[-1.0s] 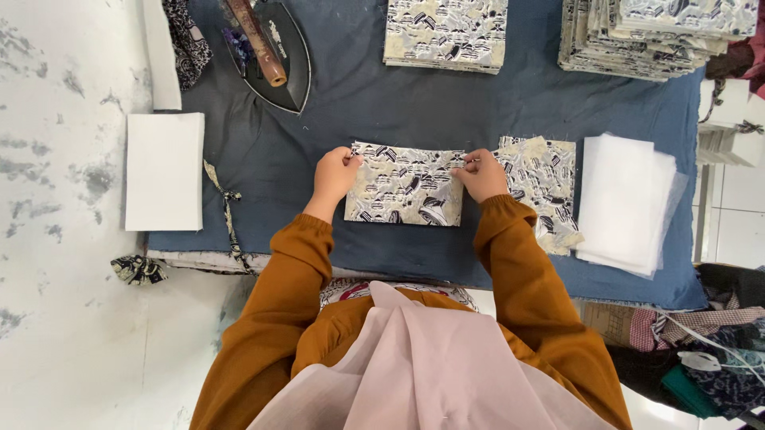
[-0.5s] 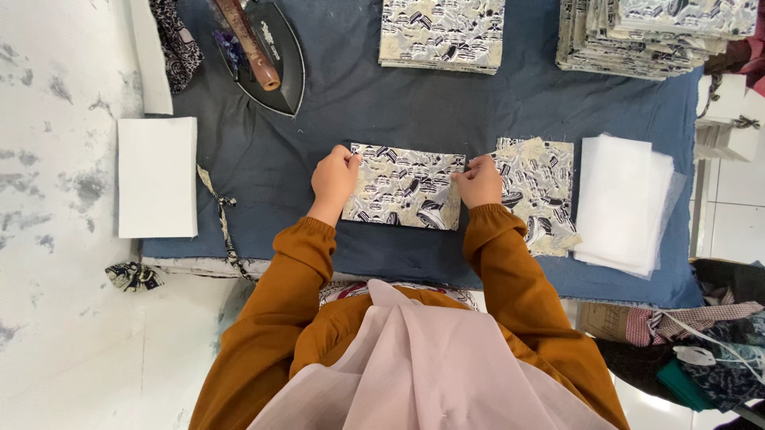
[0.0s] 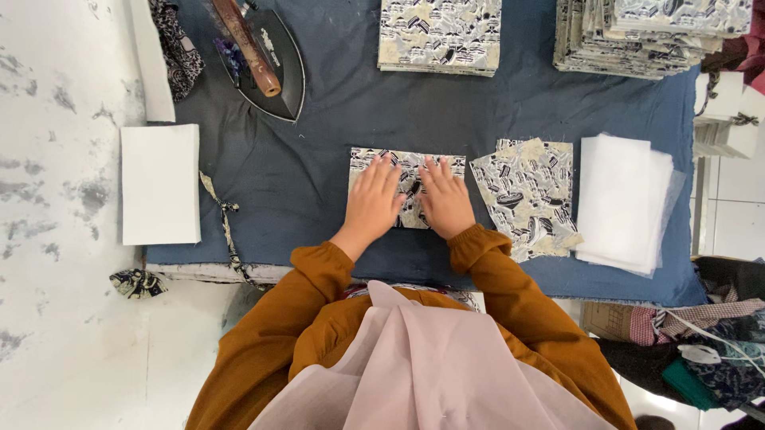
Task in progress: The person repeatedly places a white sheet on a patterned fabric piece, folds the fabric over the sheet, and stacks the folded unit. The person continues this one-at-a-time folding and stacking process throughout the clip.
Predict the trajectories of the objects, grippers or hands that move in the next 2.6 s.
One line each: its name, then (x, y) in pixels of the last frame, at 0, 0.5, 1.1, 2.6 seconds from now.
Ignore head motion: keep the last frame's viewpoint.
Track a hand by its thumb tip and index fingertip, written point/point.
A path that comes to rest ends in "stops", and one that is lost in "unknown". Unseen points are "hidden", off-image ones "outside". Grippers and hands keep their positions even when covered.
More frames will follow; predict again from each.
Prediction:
white rectangular sheet: (160, 184) (160, 184) (150, 185) (406, 190)
left hand: (401, 195)/(393, 167) (299, 177)/(277, 155) (173, 222)/(165, 214) (359, 182)/(352, 164)
right hand: (421, 197)/(424, 169) (412, 204)/(415, 174) (412, 202)/(415, 170) (454, 193)/(466, 189)

